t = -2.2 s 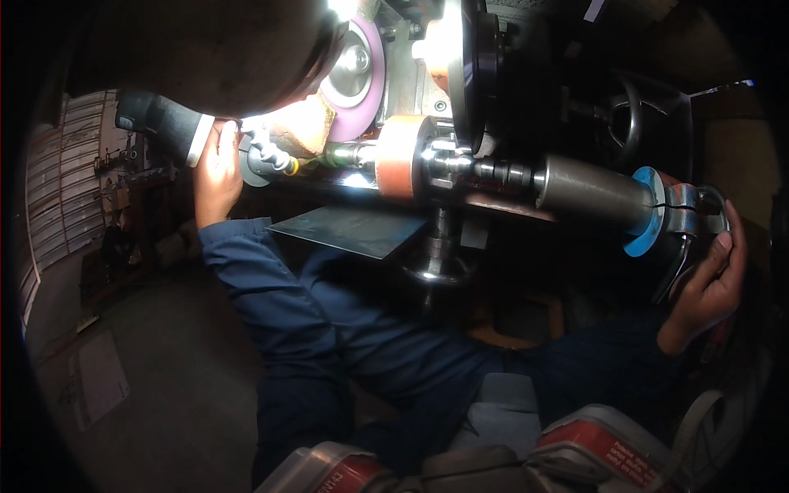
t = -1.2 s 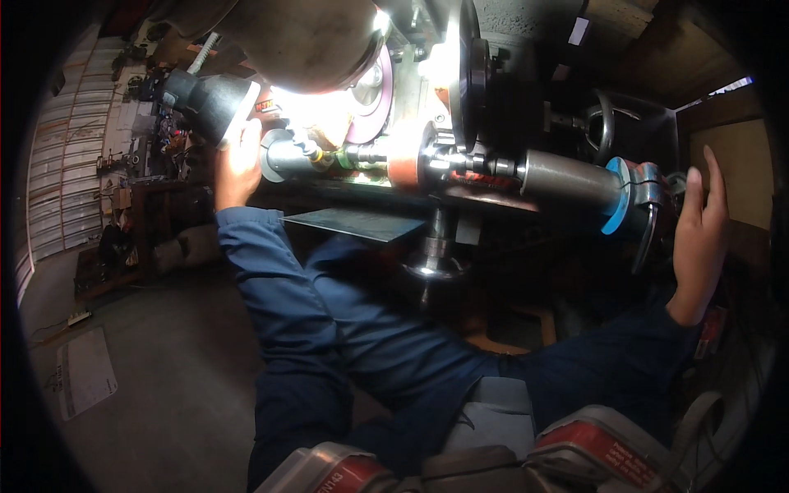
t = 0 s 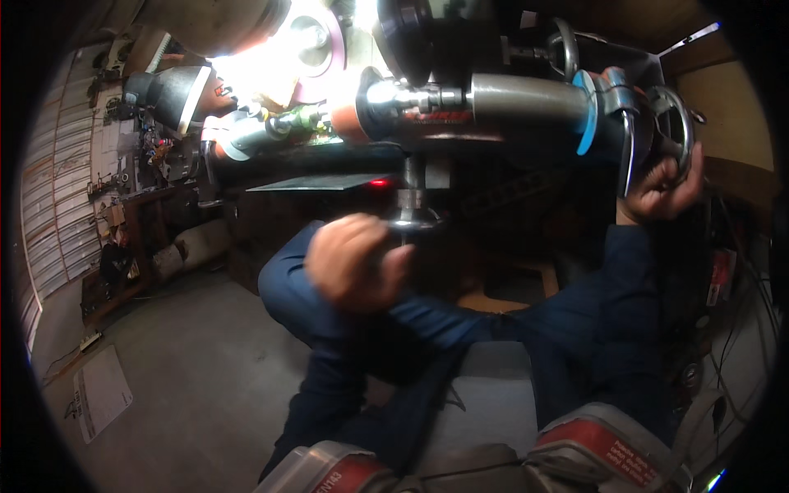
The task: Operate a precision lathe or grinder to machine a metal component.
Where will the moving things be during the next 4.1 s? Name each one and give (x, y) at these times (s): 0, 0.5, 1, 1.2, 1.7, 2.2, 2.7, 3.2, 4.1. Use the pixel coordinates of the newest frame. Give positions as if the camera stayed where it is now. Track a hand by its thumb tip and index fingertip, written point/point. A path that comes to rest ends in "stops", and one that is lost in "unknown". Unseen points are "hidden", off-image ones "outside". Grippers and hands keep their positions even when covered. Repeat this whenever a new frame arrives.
chrome spoked handwheel: (669, 133) (668, 134) (671, 130) (674, 130) (676, 123) (660, 118) (670, 124) (680, 132) (682, 133)
metal camshaft: (419, 96) (422, 87) (432, 88) (442, 89) (454, 86) (423, 89) (455, 90) (489, 81) (511, 78)
left hand: (412, 247)/(378, 221) (423, 230)/(403, 197) (412, 230)/(402, 188) (412, 236)/(410, 195) (416, 236)/(417, 218) (404, 217)/(404, 206) (220, 122)/(209, 112) (232, 113)/(223, 108) (232, 108)/(224, 109)
right hand: (670, 159)/(698, 149) (674, 157)/(697, 139) (683, 138)/(697, 116) (686, 134)/(697, 113) (680, 105)/(678, 85) (674, 124)/(690, 104) (684, 120)/(688, 94) (671, 77)/(665, 72) (685, 90)/(672, 77)

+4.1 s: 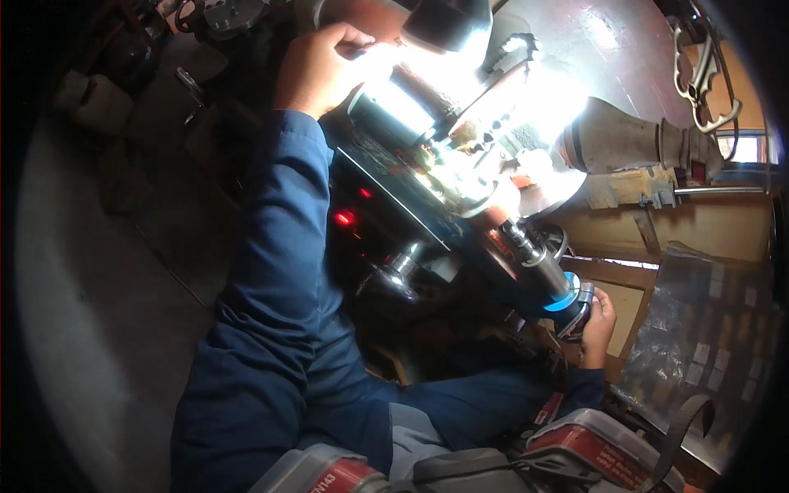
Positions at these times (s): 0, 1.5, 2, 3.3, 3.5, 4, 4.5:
metal camshaft: (515, 234) (528, 245) (532, 246) (483, 227) (488, 225) (500, 227) (487, 223)
left hand: (380, 56)/(365, 42) (384, 59)/(377, 41) (381, 57)/(372, 40) (363, 55)/(357, 45) (361, 52)/(353, 42) (339, 52)/(336, 40) (336, 44)/(330, 35)
right hand: (598, 298)/(594, 287) (607, 308)/(604, 299) (582, 288)/(571, 293) (563, 329)/(572, 322) (578, 313)/(585, 306) (591, 286)/(595, 290) (574, 309)/(585, 307)

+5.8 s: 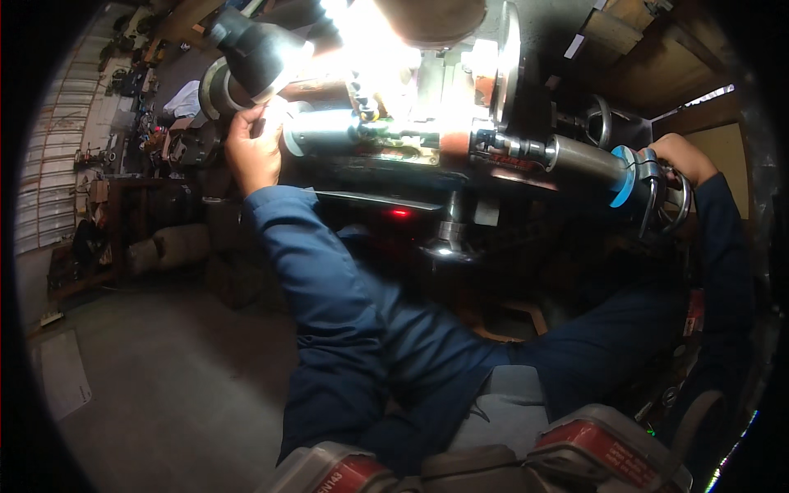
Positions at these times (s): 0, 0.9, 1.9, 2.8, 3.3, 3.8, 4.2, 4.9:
metal camshaft: (509, 145) (514, 148) (530, 141) (525, 140) (532, 142) (528, 142) (546, 139) (575, 132)
right hand: (646, 155)/(653, 170) (678, 187)/(680, 171) (684, 189)/(690, 170) (685, 195)/(692, 177) (644, 210)/(684, 227) (687, 186)/(691, 167) (667, 154)/(658, 156) (665, 143)/(657, 151)

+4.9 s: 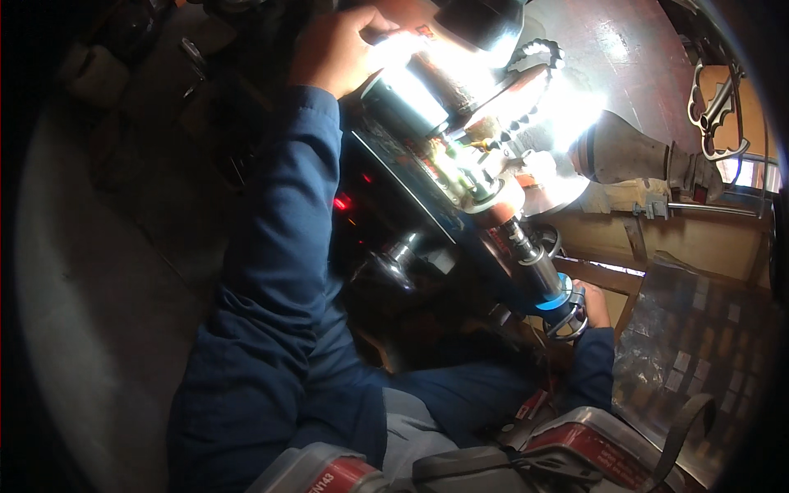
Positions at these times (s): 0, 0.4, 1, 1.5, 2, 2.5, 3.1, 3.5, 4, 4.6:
chrome spoked handwheel: (568, 317) (565, 316) (571, 316) (556, 314) (557, 318) (567, 315) (561, 319) (562, 318) (565, 320) (550, 322)
metal camshaft: (517, 237) (508, 236) (498, 227) (470, 212) (472, 221) (474, 220) (461, 213) (460, 214) (462, 216) (438, 209)
right hand: (578, 283)/(568, 284) (587, 302)/(584, 293) (579, 324)/(587, 315) (532, 326)/(535, 317) (554, 292)/(558, 290) (569, 297)/(577, 295) (557, 305)/(559, 301) (556, 306)/(556, 303) (576, 297)/(573, 299) (540, 304)/(538, 306)

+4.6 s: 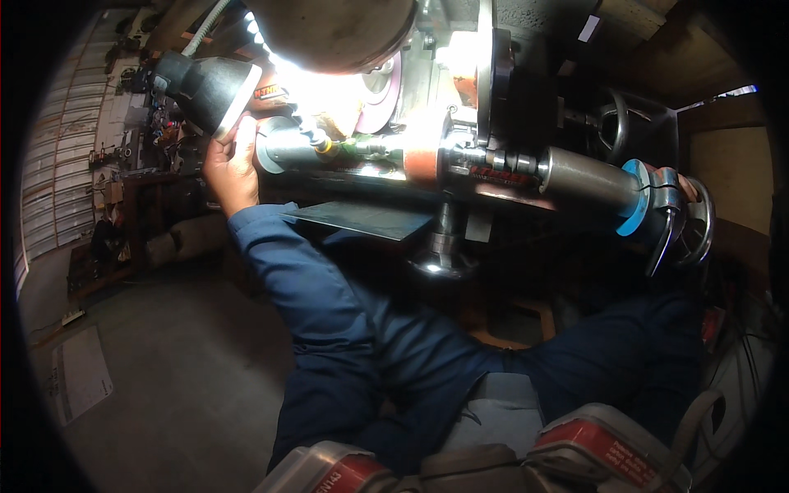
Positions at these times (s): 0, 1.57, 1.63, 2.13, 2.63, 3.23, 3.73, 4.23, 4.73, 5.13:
metal camshaft: (487, 158) (498, 146) (497, 145) (513, 142) (521, 138) (506, 145) (495, 152) (488, 153) (480, 155) (482, 157)
left hand: (246, 126)/(244, 123) (250, 123)/(245, 118) (251, 123)/(246, 117) (258, 118)/(253, 121) (260, 116)/(255, 118) (257, 120)/(251, 121) (248, 124)/(244, 120) (244, 124)/(243, 120) stops
right hand: (668, 201)/(668, 204) (666, 243)/(665, 245) (665, 241)/(664, 243) (686, 245)/(681, 250) (682, 244)/(686, 242) (695, 230)/(708, 223) (704, 211)/(712, 201) (701, 233)/(718, 215) (704, 198)/(706, 178) (708, 201)/(711, 177)

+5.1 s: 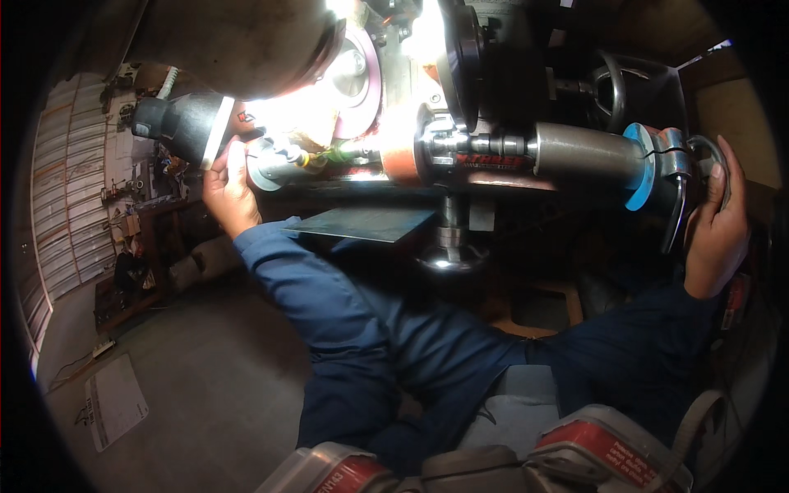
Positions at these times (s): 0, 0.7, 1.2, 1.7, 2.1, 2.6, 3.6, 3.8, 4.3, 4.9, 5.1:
chrome spoked handwheel: (706, 175) (708, 179) (706, 188) (709, 178) (704, 171) (700, 172) (706, 180) (703, 181) (720, 173) (723, 178) (719, 183)
metal camshaft: (476, 144) (477, 143) (473, 140) (476, 144) (472, 146) (481, 143) (530, 127) (539, 125) (582, 103) (600, 109) (588, 106)
left hand: (238, 149)/(238, 145) (239, 147)/(237, 144) (240, 146)/(238, 144) (240, 147)/(236, 145) (239, 149)/(236, 147) (241, 151)/(236, 150) (252, 143)/(244, 141) (254, 143)/(245, 140) (247, 140)/(245, 134) (232, 151)/(241, 139) (224, 147)/(241, 131)
right hand: (722, 164)/(722, 137) (722, 173)/(724, 149) (689, 221)/(724, 217) (726, 183)/(723, 151) (721, 155)/(713, 129) (704, 127)/(698, 124) (711, 133)/(699, 128) (706, 128)/(694, 130) (691, 121)/(693, 136) (721, 143)/(713, 133) (725, 158)/(722, 141)

